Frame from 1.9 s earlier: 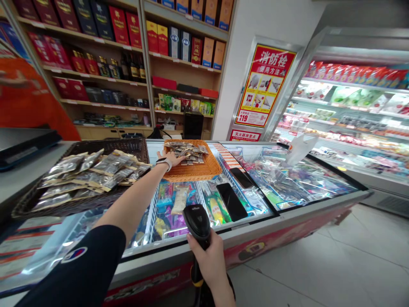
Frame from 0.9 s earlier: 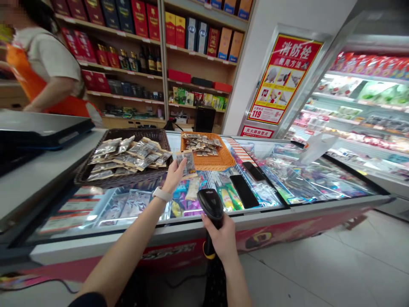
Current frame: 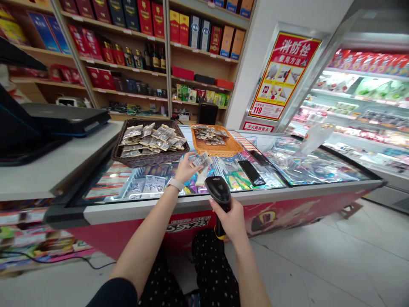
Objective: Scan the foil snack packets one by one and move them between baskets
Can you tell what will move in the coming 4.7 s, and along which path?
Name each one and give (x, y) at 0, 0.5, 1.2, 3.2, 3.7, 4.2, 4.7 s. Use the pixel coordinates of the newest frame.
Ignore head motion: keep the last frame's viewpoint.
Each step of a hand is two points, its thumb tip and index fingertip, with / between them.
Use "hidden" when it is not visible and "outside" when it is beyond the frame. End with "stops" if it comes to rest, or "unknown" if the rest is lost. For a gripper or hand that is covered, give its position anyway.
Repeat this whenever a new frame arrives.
black barcode scanner: (220, 194) (219, 193) (216, 195) (230, 188) (229, 188) (224, 192) (217, 196)
foil snack packet: hidden hidden hidden (208, 134) (212, 138) (205, 164) (199, 169)
left hand: (204, 167)/(198, 155) (198, 155)/(194, 158) (198, 156)/(196, 155) (207, 132)/(206, 131) (209, 136)/(206, 137) (201, 158)/(199, 151) (198, 158)/(195, 152)
right hand: (211, 199)/(213, 200) (213, 199)/(213, 198) (209, 200)/(208, 198) (225, 191)/(223, 194) (223, 192)/(219, 192) (217, 195)/(215, 196) (210, 202)/(210, 202)

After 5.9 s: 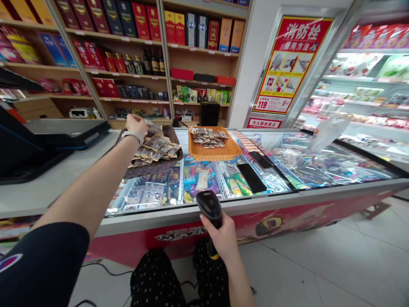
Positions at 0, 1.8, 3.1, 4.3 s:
black barcode scanner: (211, 209) (218, 204) (207, 210) (215, 208)
foil snack packet: hidden (202, 133) (193, 172) (195, 166)
right hand: (202, 216)/(203, 212) (211, 212)/(210, 211) (198, 218)/(199, 218) (206, 216)/(207, 213)

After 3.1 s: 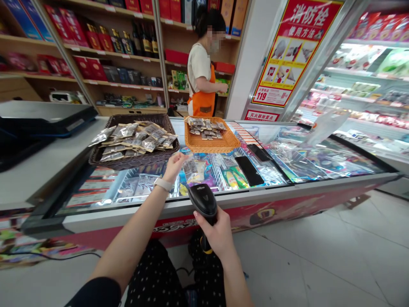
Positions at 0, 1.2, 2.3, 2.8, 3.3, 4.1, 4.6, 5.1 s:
black barcode scanner: (204, 204) (213, 202) (217, 203) (214, 202) (211, 201) (214, 202) (218, 200) (223, 199)
foil snack packet: (190, 165) (192, 158) (196, 164) (185, 140) (142, 123) hidden hidden hidden
left hand: (190, 156)/(181, 162) (200, 166)/(197, 159) (203, 166)/(197, 169) (193, 148)/(189, 142) (146, 121)/(131, 123) (181, 117)/(177, 116) (200, 119)/(199, 123) (199, 127)/(198, 126)
right hand: (195, 212)/(196, 211) (204, 210)/(205, 207) (208, 210)/(209, 205) unknown

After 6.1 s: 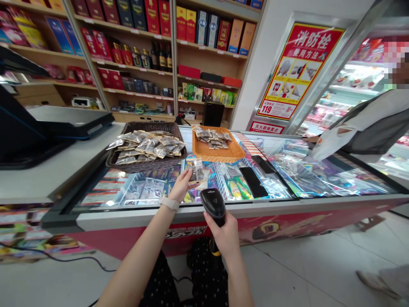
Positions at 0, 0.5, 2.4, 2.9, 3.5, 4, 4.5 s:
black barcode scanner: (214, 206) (213, 209) hidden hidden (221, 212) (214, 212) (207, 214)
foil snack packet: hidden hidden hidden (201, 129) (211, 136) (193, 170) (188, 175)
left hand: (194, 169)/(194, 171) (199, 171)/(198, 174) (193, 132)/(194, 128) (202, 135)/(200, 133) (208, 137)/(204, 137) (194, 164)/(190, 162) (190, 166)/(190, 167)

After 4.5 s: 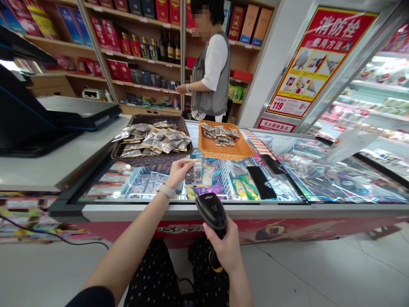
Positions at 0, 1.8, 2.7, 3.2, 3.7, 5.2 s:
black barcode scanner: (213, 214) (218, 211) (229, 209) (231, 209) (228, 209) (214, 207)
foil snack packet: (194, 171) (161, 120) hidden hidden hidden hidden
foil snack packet: hidden hidden hidden (221, 147) (210, 164) (155, 124)
left hand: (196, 162)/(196, 163) (164, 117)/(154, 110) unknown
right hand: (204, 223)/(204, 219) (211, 216)/(209, 215) (225, 216)/(224, 211) (225, 215)/(220, 211) (220, 215)/(219, 210) (208, 212)/(209, 208)

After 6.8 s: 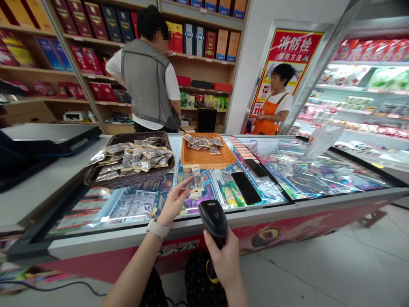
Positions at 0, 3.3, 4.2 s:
black barcode scanner: (215, 223) hidden (196, 220)

